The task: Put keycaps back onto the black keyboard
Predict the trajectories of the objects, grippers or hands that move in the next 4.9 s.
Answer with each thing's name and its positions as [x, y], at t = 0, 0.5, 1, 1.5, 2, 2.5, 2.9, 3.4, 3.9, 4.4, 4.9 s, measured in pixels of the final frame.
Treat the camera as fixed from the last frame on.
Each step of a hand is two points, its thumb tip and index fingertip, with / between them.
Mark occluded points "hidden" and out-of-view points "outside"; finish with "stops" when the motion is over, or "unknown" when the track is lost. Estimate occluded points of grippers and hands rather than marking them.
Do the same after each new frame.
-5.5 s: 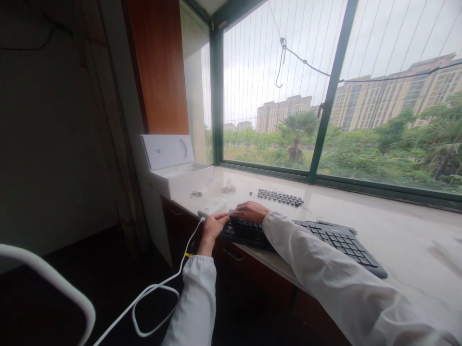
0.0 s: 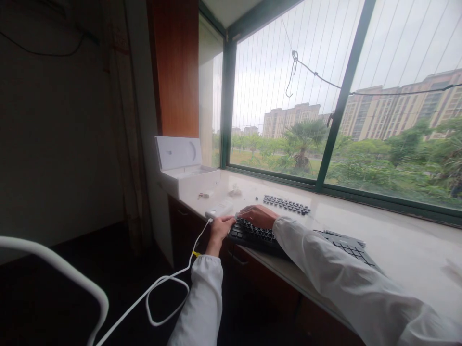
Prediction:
small black keycap: [256, 198] [256, 198] [256, 198] [256, 198] [256, 198] [256, 198] [256, 198] [253, 197] [250, 209] [251, 218] [251, 222]
left hand: [236, 219]/[234, 217] [235, 218]/[234, 218] [233, 218]/[232, 217] [233, 218]/[233, 217] [234, 218]/[234, 218] [235, 218]/[235, 217] [234, 218]/[235, 217] [234, 218]/[234, 218] [234, 219]/[234, 217] [251, 221]/[246, 214] [248, 226]/[246, 220]
right hand: [244, 218]/[235, 219] [251, 220]/[236, 220] [252, 219]/[237, 219] [260, 207]/[249, 205] [264, 198]/[262, 195] [259, 197]/[258, 199] [259, 199]/[258, 199] [254, 197]/[253, 196] [251, 209]/[248, 207] [252, 219]/[246, 217] [252, 222]/[246, 222]

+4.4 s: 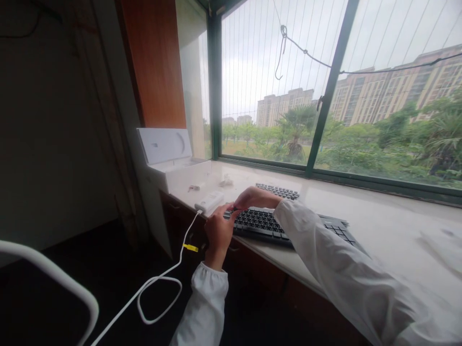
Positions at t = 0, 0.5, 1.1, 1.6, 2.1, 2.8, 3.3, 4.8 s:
small black keycap: [235, 208] [235, 212] [235, 220] [235, 218] [235, 218] [236, 220] [236, 221] hidden
left hand: [239, 210]/[234, 203] [236, 215]/[234, 209] [227, 220]/[229, 217] [226, 220]/[229, 217] [226, 220]/[229, 217] [231, 226]/[233, 224] [231, 227]/[233, 223] [228, 225]/[220, 215]
right hand: [239, 208]/[235, 207] [238, 212]/[234, 212] [233, 223]/[238, 222] [232, 225]/[240, 222] [233, 226]/[238, 220] [234, 223]/[237, 221] [232, 226]/[237, 221] [236, 221]/[238, 221]

